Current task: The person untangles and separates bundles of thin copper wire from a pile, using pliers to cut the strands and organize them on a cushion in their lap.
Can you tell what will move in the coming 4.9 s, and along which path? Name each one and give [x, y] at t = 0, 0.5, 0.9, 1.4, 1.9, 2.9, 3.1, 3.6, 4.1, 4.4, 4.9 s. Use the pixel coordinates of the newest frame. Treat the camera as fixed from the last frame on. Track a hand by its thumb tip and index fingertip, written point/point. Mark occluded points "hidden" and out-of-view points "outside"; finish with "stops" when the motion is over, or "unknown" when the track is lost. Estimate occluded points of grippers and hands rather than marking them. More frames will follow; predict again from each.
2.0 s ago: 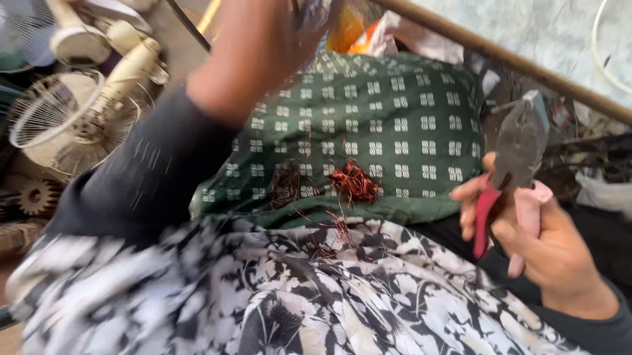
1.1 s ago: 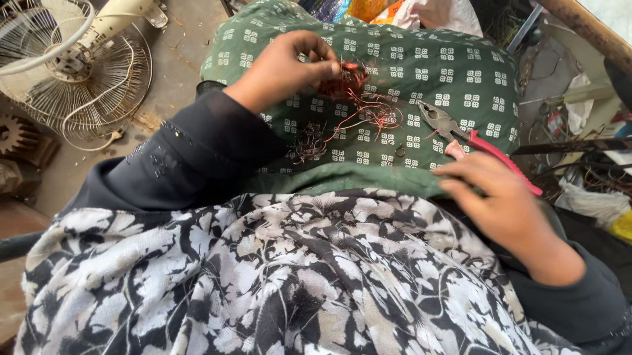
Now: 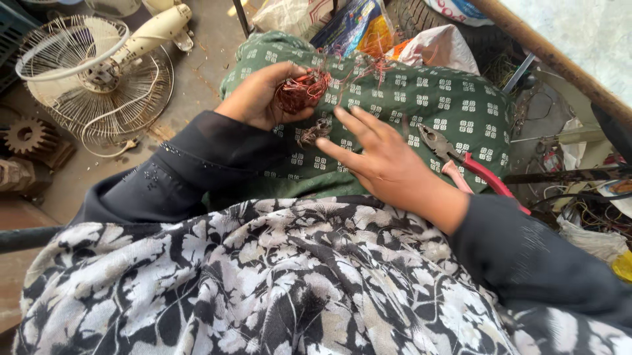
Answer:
reddish copper wire bundle: [301, 92] [303, 81] [197, 29] [190, 29] [296, 130] [276, 135] stops
dark brown wire tangle: [314, 133] [383, 139] [495, 182] [574, 183] [569, 147] [460, 160] [387, 153] [352, 92] [365, 119] [489, 139] hidden
left hand: [297, 68]/[309, 76] [291, 64]/[312, 63] [174, 18]/[184, 6] [172, 16]/outside [287, 146]/[314, 71] [380, 181]/[397, 97] [369, 120]/[381, 112] [316, 76]/[324, 76] [367, 108]/[362, 98] [361, 129]/[366, 119] [336, 108]/[352, 81]
right hand: [353, 161]/[320, 141] [365, 138]/[361, 122] [467, 172]/[451, 164] [605, 169]/[610, 175] [563, 151]/[565, 121] [454, 158]/[458, 138] [401, 185]/[436, 101] [423, 148]/[412, 137] [372, 148]/[352, 100] [501, 110]/[470, 111] outside/[622, 89]

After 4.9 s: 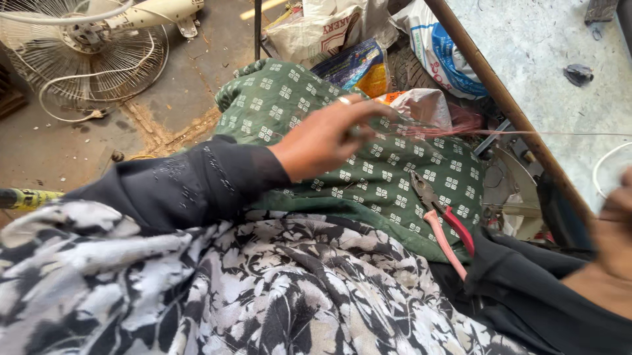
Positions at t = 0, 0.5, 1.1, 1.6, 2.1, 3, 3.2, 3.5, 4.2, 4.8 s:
pliers with red and pink handles: [436, 206] [436, 206] [436, 206] [436, 206] [436, 206] [448, 214] [444, 213] [449, 247] [415, 228] [418, 232]
reddish copper wire bundle: [304, 147] [304, 147] [304, 147] [304, 147] [304, 147] [362, 158] [362, 156] [358, 154] stops
dark brown wire tangle: hidden hidden [571, 211] [531, 244] [526, 267] [491, 140] [491, 140] [491, 140] [491, 140] hidden
left hand: [372, 139]/[393, 119] [416, 176]/[417, 56] [447, 216]/[445, 204] [403, 230]/[397, 220] [383, 248]/[377, 243] [383, 195]/[388, 186] [386, 200]/[395, 186] [387, 199]/[398, 183] [389, 211]/[395, 200] [390, 214]/[392, 203]
right hand: outside/[603, 185] [573, 223]/[544, 227] outside/[593, 175] [552, 205]/[521, 207] [527, 230]/[502, 235] [458, 239]/[469, 219] [464, 232]/[468, 218] [442, 260]/[451, 244] [413, 259]/[402, 237] [400, 257]/[398, 250]

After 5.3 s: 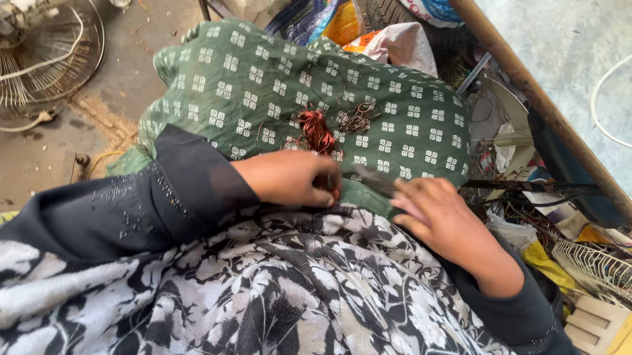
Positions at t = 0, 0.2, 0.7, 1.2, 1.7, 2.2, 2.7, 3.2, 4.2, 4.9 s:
pliers with red and pink handles: [393, 191] [369, 200] stops
reddish copper wire bundle: [317, 135] [317, 139] [308, 169] [294, 166] [301, 155] [307, 164] [308, 150] [335, 152] [339, 155] [331, 158]
small loose wire tangle: [355, 118] [355, 118] [402, 95] outside outside outside outside outside hidden hidden
left hand: [330, 202]/[336, 185] [326, 206]/[328, 196] [329, 162]/[330, 162] [305, 141]/[314, 139] [301, 145]/[302, 132] [264, 134]/[273, 119] [281, 132]/[287, 107] [252, 104]/[252, 77] [313, 162]/[322, 163] [283, 130]/[287, 137]
right hand: [398, 222]/[398, 183] [389, 178]/[391, 144] [406, 124]/[411, 83] [517, 17]/outside [331, 143]/[323, 123] [336, 173]/[323, 168] [328, 160]/[325, 137] [359, 138]/[350, 143] [356, 167]/[348, 177] [355, 157]/[347, 164]

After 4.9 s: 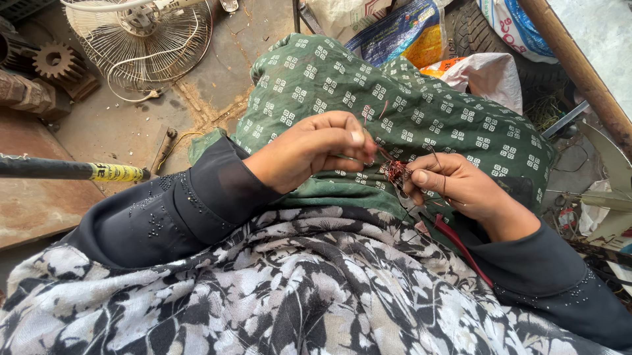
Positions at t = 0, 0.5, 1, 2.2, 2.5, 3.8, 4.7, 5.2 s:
reddish copper wire bundle: [395, 172] [386, 159] [408, 170] [394, 170] [394, 166] [397, 174] [398, 159] [400, 132]
left hand: [355, 137]/[357, 144] [365, 148]/[352, 97] [357, 136]/[341, 72] [364, 128]/[370, 135] [363, 128]/[366, 134] [365, 131]/[385, 140] [382, 146]/[386, 134] [382, 117]/[383, 119]
right hand: [417, 175]/[406, 181] [400, 170]/[387, 165] [439, 146]/[420, 131] [413, 163]/[406, 169] [400, 173]/[421, 159] [405, 161]/[402, 157] [417, 137]/[406, 134] [431, 115]/[425, 114]

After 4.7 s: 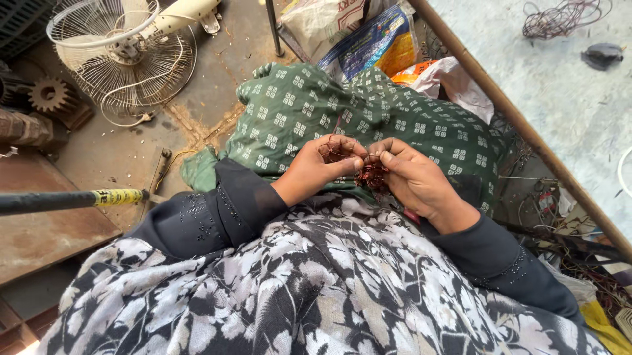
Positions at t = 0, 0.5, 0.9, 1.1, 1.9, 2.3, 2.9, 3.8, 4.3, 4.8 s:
reddish copper wire bundle: [371, 174] [370, 152] [381, 160] [376, 163] [382, 160] [388, 164] [387, 166] [382, 170] [372, 161] [367, 148]
left hand: [356, 163]/[360, 152] [355, 138]/[356, 140] [376, 146]/[379, 141] [380, 133]/[386, 129] [383, 140]/[379, 134] [383, 150]/[384, 142] [384, 150]/[383, 144] [375, 138]/[378, 141] [369, 117]/[368, 123] [391, 157]/[392, 148]
right hand: [386, 154]/[376, 152] [394, 137]/[389, 136] [403, 143]/[408, 134] [405, 152]/[411, 137] [405, 162]/[392, 147] [401, 148]/[395, 150] [404, 149]/[403, 148] [387, 168]/[391, 149] [402, 187]/[402, 181] [464, 136]/[458, 131]

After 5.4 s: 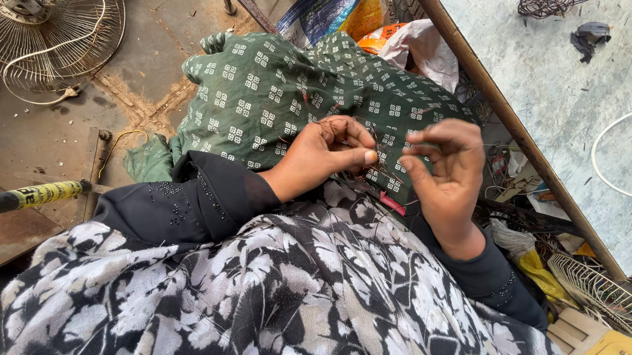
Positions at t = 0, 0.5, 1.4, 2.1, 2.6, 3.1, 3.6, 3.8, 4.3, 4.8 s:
reddish copper wire bundle: [355, 158] [357, 165] [356, 169] [355, 163] [351, 163] [357, 165] [369, 159] [372, 164] [356, 164] [367, 165]
left hand: [369, 156]/[369, 147] [373, 156]/[375, 147] [365, 154]/[360, 160] [365, 149]/[367, 148] [351, 128]/[354, 128] [358, 130]/[353, 124] [372, 177]/[379, 167] [372, 173]/[372, 172] [375, 171]/[379, 167] [368, 168]/[376, 155]
right hand: [403, 158]/[430, 130] [389, 166]/[389, 154] [375, 167]/[381, 157] [386, 167]/[387, 157] [378, 171]/[386, 164] [403, 157]/[403, 152] [402, 155]/[404, 146] [400, 158]/[412, 146] [419, 141]/[402, 129] [393, 166]/[388, 161]

